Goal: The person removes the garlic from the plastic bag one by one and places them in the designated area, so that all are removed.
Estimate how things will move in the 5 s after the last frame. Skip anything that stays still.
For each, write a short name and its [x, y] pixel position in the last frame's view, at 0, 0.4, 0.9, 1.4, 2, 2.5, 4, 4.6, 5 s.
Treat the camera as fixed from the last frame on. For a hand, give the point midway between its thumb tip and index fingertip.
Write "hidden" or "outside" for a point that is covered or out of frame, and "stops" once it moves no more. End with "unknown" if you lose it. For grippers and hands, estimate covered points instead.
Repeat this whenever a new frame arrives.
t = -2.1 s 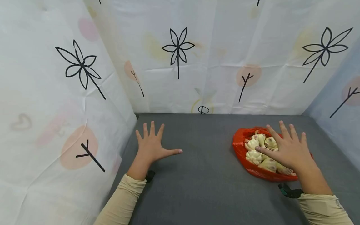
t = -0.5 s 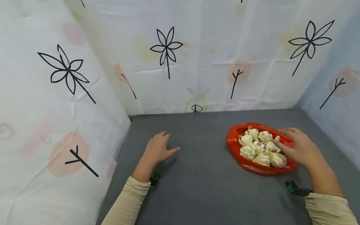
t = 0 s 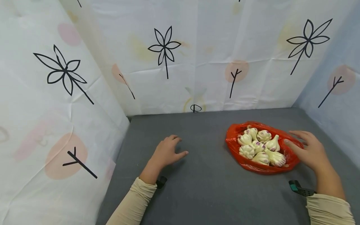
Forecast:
left hand: [183, 147] [194, 151] [206, 152] [215, 153] [233, 153] [244, 152] [248, 153] [250, 156] [254, 155]
right hand: [287, 137] [293, 142] [296, 141] [293, 143] stops

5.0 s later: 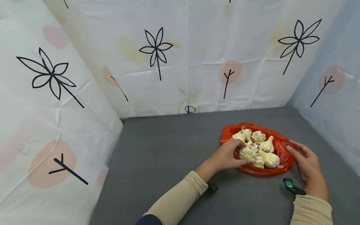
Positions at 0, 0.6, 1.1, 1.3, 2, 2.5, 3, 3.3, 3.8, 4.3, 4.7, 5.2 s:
white garlic bulb with short stem: [247, 154] [240, 146] [220, 142] [210, 141] [183, 141] [171, 140] stops
left hand: [248, 156] [241, 150] [220, 144] [209, 143] [183, 142] [170, 141] [164, 142] [164, 142] [163, 141] [170, 139] [183, 139] [200, 140]

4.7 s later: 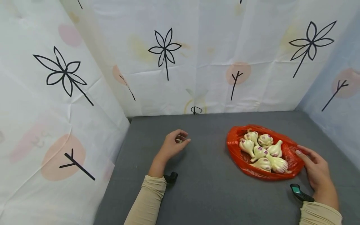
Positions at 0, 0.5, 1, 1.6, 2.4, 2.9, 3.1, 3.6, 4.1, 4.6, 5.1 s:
left hand: [189, 139] [206, 141] [219, 143] [235, 133] [248, 138] [247, 143] [246, 144] [247, 145] [247, 146] [248, 147] [248, 142]

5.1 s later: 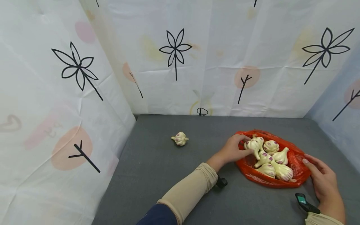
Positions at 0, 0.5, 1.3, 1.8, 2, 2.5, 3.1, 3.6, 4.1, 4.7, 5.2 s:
white garlic bulb with long stem: [253, 146] [245, 140] [220, 139] [209, 141] [207, 141] [206, 143] [204, 143] stops
left hand: [253, 147] [243, 140] [219, 139] [207, 141] [205, 141] stops

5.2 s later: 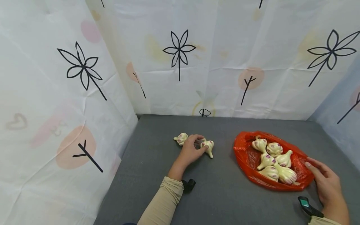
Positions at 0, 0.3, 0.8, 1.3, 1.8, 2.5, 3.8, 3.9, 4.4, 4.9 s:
left hand: [206, 143] [210, 142] [226, 141] [243, 148] [263, 160] [273, 164] [273, 175] [273, 176] [272, 177] [274, 174]

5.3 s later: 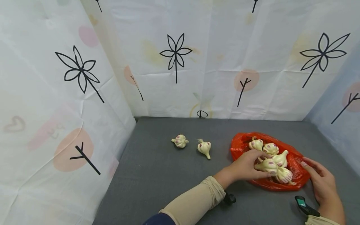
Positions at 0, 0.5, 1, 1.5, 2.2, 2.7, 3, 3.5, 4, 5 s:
large purple-streaked garlic bulb: [269, 166] [262, 155] [242, 145] [223, 139] [196, 134] [179, 130] [172, 130] [165, 132] [161, 136] [162, 140]
left hand: [271, 168] [263, 157] [243, 147] [223, 141] [195, 135] [179, 131] [172, 131] [164, 133] [161, 135] [162, 138]

